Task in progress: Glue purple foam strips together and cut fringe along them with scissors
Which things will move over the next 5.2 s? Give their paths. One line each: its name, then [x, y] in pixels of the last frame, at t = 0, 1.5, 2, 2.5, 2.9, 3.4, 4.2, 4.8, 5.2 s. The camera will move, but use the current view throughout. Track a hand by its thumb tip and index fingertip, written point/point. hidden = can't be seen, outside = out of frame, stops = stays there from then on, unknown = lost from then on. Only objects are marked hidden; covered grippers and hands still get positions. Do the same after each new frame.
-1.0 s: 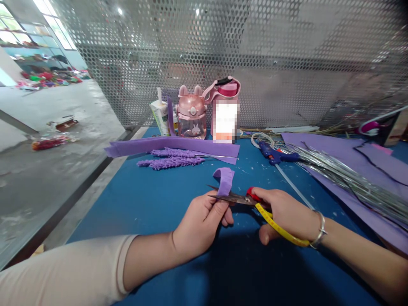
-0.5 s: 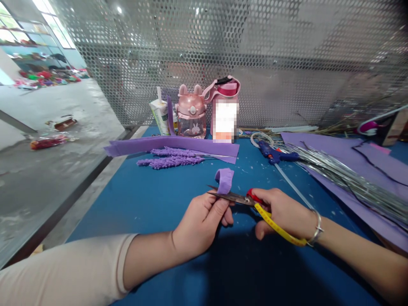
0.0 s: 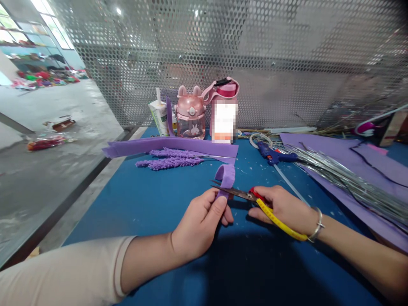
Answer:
yellow and red handled scissors: [259, 202] [258, 207] [259, 207] [257, 205] [276, 215] [269, 222] [266, 222] [267, 222] [269, 226]
purple foam strip with fringe: [226, 184] [224, 186] [225, 187] [224, 184] [240, 193] [232, 198] [234, 202] [234, 197] [236, 199]
left hand: [227, 197]/[232, 216] [229, 199]/[233, 220] [229, 200]/[235, 211] [227, 197]/[233, 207] [244, 211]/[248, 222] [237, 213]/[240, 230] [236, 216]/[238, 236] [236, 215]/[241, 235] [237, 217]/[242, 238]
right hand: [248, 214]/[262, 210] [252, 241]/[255, 209] [251, 235]/[264, 214] [248, 227]/[259, 211] [262, 237]/[278, 224] [263, 258]/[270, 225] [259, 259]/[262, 217] [260, 257]/[262, 217] [259, 261]/[269, 224]

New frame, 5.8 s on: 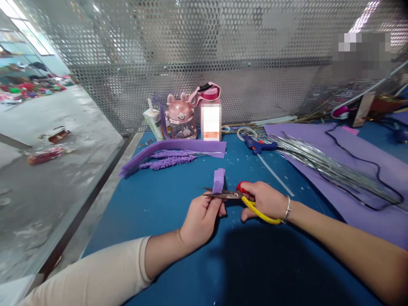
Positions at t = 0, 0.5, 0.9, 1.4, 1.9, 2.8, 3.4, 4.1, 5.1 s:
purple foam strip with fringe: [218, 185] [219, 185] [218, 182] [216, 184] [217, 185] [216, 184] [215, 184] [218, 189] [219, 196]
left hand: [221, 196]/[225, 214] [223, 197]/[228, 201] [221, 194]/[227, 200] [221, 193]/[225, 207] [221, 195]/[226, 203] [220, 195]/[226, 202] [219, 193]/[224, 200] [222, 197]/[226, 212] [225, 203]/[230, 203]
right hand: [238, 220]/[248, 200] [242, 215]/[253, 201] [242, 220]/[252, 201] [244, 228]/[248, 201] [243, 225]/[252, 203] [239, 212]/[250, 205] [244, 223]/[251, 201] [243, 228]/[253, 204] [241, 214]/[253, 201]

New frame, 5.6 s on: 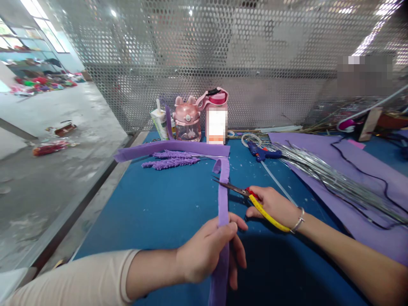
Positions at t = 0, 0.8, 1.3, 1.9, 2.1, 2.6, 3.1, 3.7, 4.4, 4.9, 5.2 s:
yellow and red handled scissors: [252, 199] [251, 206] [251, 208] [257, 208] [255, 211] stops
purple foam strip with fringe: [223, 214] [211, 222] stops
left hand: [235, 218]/[243, 224] [221, 197]/[225, 211] [222, 199]/[223, 218] [224, 203]/[229, 213] [223, 202]/[228, 212] [223, 201]/[228, 212] [222, 201]/[228, 212] [219, 199]/[221, 216] [220, 200]/[222, 220] [220, 200]/[225, 213] [221, 200]/[223, 217]
right hand: [243, 213]/[256, 206] [245, 230]/[256, 211] [246, 236]/[253, 211] [257, 237]/[261, 219] [252, 239]/[257, 218] [245, 235]/[256, 218] [242, 224]/[255, 218] [245, 235]/[252, 212] [242, 229]/[254, 215] [242, 218]/[255, 216] [250, 214]/[254, 216]

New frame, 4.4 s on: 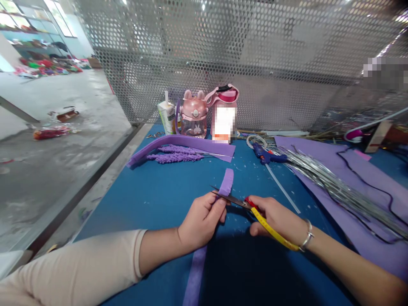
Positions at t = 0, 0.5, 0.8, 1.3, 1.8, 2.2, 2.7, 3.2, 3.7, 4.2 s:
yellow and red handled scissors: [254, 211] [254, 211] [254, 211] [252, 203] [250, 199] [252, 203] [249, 203] [246, 203] [249, 202] [251, 204]
purple foam strip with fringe: [212, 221] [212, 221] [212, 220] [207, 238] [205, 236] [204, 237] [203, 242] [202, 241] [205, 243] [206, 241]
left hand: [224, 199]/[224, 219] [224, 198]/[228, 212] [225, 199]/[225, 216] [225, 196]/[227, 204] [225, 194]/[227, 199] [222, 193]/[223, 199] [223, 195]/[225, 202] [222, 194]/[225, 200] [222, 194]/[223, 208] [225, 196]/[227, 204]
right hand: [243, 230]/[256, 216] [243, 219]/[257, 218] [251, 216]/[256, 218] [251, 207]/[254, 210] [247, 208]/[253, 208] [247, 226]/[255, 209] [241, 226]/[251, 209] [236, 217]/[252, 209] [236, 214]/[251, 209] [241, 214]/[255, 212]

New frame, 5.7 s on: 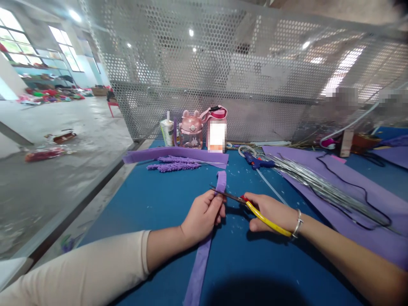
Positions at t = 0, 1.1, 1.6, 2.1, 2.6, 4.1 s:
purple foam strip with fringe: [208, 237] [210, 224] [209, 229] [209, 232] [209, 233] [211, 221]
right hand: [245, 228]/[250, 210] [240, 225]/[250, 211] [239, 217]/[250, 210] [239, 213]/[249, 210] [243, 220]/[251, 209] [239, 210]/[249, 211]

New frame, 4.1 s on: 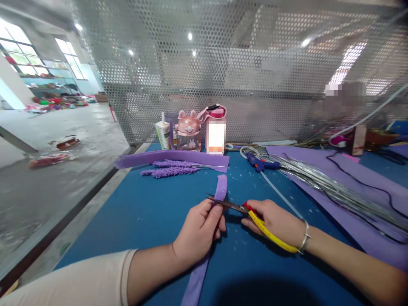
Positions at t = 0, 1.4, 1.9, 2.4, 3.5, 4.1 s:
purple foam strip with fringe: [209, 238] [205, 255] [206, 255] [206, 257] [207, 255] [209, 248]
left hand: [222, 204]/[223, 219] [221, 203]/[223, 217] [221, 204]/[224, 218] [222, 206]/[225, 223] [224, 206]/[229, 213] [221, 202]/[223, 214]
right hand: [243, 222]/[255, 223] [250, 243]/[254, 219] [247, 245]/[253, 220] [245, 244]/[252, 220] [244, 226]/[255, 220] [246, 240]/[254, 217]

